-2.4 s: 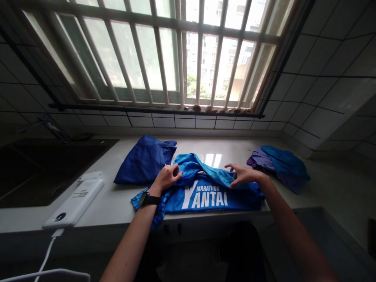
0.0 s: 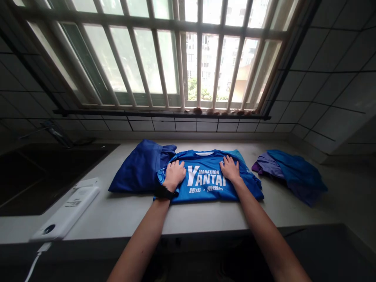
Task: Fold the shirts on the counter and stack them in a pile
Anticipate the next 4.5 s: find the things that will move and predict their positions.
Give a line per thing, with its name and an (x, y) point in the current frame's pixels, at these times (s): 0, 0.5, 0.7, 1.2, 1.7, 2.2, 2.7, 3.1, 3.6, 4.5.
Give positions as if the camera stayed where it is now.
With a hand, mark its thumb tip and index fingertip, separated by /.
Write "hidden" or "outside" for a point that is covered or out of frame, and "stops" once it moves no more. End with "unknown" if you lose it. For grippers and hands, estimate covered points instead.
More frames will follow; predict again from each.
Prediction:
blue Yantai Marathon T-shirt: (209, 176) (210, 176) (209, 176) (210, 176) (211, 175) (211, 175) (210, 177) (211, 177) (211, 176) (210, 189)
left hand: (183, 168)/(183, 165) (195, 170)/(193, 162) (190, 169)/(184, 161) (191, 171)/(191, 164) (192, 170)/(188, 163) (192, 170)/(188, 162) (169, 160)/(165, 155) (192, 176)/(192, 175) (188, 175)/(186, 172) (186, 192)/(188, 181)
right hand: (218, 163)/(221, 157) (226, 160)/(230, 156) (231, 159)/(236, 155) (225, 161)/(226, 156) (233, 161)/(234, 155) (262, 170)/(260, 171) (254, 173)/(256, 168) (242, 175)/(239, 173) (241, 179)/(240, 172) (241, 202)/(241, 200)

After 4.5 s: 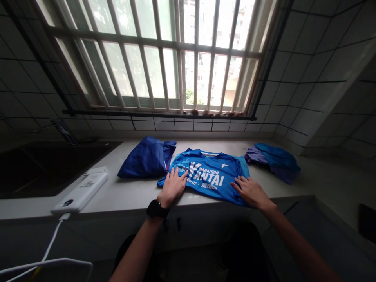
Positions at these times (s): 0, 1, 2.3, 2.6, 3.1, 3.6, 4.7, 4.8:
blue Yantai Marathon T-shirt: (207, 175) (206, 173) (205, 172) (206, 175) (203, 179) (211, 185) (205, 181) (205, 180)
left hand: (185, 179)/(187, 171) (190, 163)/(191, 156) (197, 175)/(196, 168) (197, 179)/(196, 171) (191, 161)/(188, 160) (197, 204)/(202, 199) (194, 175)/(197, 168) (194, 175)/(196, 168)
right hand: (232, 183)/(233, 184) (215, 171)/(216, 168) (218, 177)/(215, 170) (223, 173)/(220, 171) (215, 159)/(216, 158) (236, 195)/(230, 190) (217, 172)/(216, 166) (225, 169)/(227, 165)

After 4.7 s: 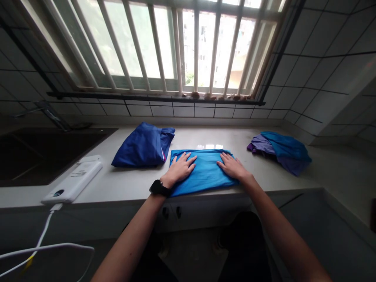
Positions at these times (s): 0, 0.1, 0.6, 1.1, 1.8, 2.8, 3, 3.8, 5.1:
blue Yantai Marathon T-shirt: (205, 171) (205, 170) (202, 173) (205, 179) (213, 166) (197, 178) (200, 180) (153, 143) (143, 121)
left hand: (194, 164)/(197, 157) (193, 165)/(196, 157) (195, 172)/(189, 164) (181, 201)/(193, 189) (204, 152)/(210, 142) unknown
right hand: (218, 162)/(218, 155) (226, 159)/(229, 154) (212, 176)/(207, 171) (232, 211)/(209, 199) (231, 154)/(230, 142) (211, 172)/(214, 159) (214, 170)/(213, 158) (215, 169)/(212, 161) (155, 117)/(159, 110)

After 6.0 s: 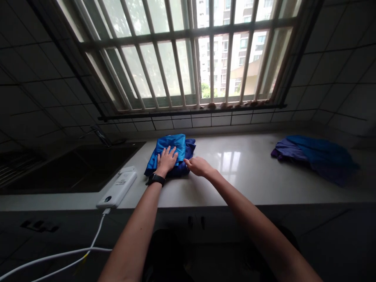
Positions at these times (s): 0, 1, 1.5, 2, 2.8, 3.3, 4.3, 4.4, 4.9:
teal T-shirt with white calligraphy: (323, 151) (323, 151) (323, 151) (323, 136) (228, 176) (230, 162) (236, 168) (238, 167) (234, 173)
left hand: (177, 153)/(176, 148) (207, 166)/(210, 162) (206, 167)/(209, 164) (206, 166)/(209, 163) (207, 168)/(211, 157) (197, 162)/(199, 157) (206, 163)/(205, 163) (195, 158)/(194, 154) (212, 167)/(206, 154)
right hand: (184, 162)/(186, 168) (210, 175)/(211, 177) (287, 139)/(286, 133) (305, 116)/(300, 119) (221, 170)/(215, 159) (252, 141)/(252, 144) (265, 134)/(248, 144) (276, 133)/(258, 138) (231, 172)/(235, 165)

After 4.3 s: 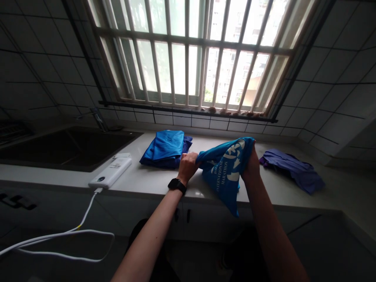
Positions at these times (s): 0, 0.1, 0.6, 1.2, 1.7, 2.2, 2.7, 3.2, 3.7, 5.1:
teal T-shirt with white calligraphy: (226, 168) (227, 167) (223, 174) (216, 175) (214, 170) (214, 172) (217, 172) (211, 177) (209, 172) (212, 173)
left hand: (200, 160)/(199, 160) (190, 154)/(189, 151) (204, 165)/(201, 152) (195, 158)/(197, 158) (185, 153)/(184, 148) (206, 172)/(203, 162) (208, 176)/(204, 167) unknown
right hand: (254, 139)/(239, 146) (263, 140)/(248, 143) (221, 172)/(226, 166) (221, 155)/(225, 157) (234, 147)/(235, 148) (209, 164)/(205, 164) (231, 152)/(220, 156) (218, 161)/(211, 163) (212, 165)/(212, 161) (231, 158)/(230, 157)

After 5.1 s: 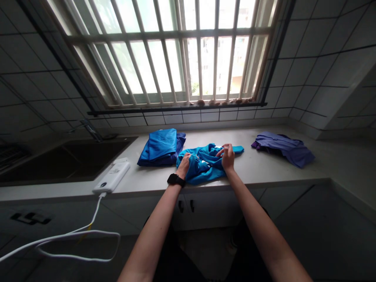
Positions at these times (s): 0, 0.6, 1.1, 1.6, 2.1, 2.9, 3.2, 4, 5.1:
teal T-shirt with white calligraphy: (206, 163) (206, 163) (203, 176) (203, 183) (203, 178) (218, 175) (218, 185) (226, 169) (209, 166)
right hand: (223, 146)/(222, 146) (229, 143)/(229, 145) (227, 142)/(223, 148) (224, 143)/(223, 149) (230, 123)/(233, 127) (243, 122)/(236, 119) (217, 149)/(210, 136) (235, 120)/(226, 126) (224, 130)/(227, 137)

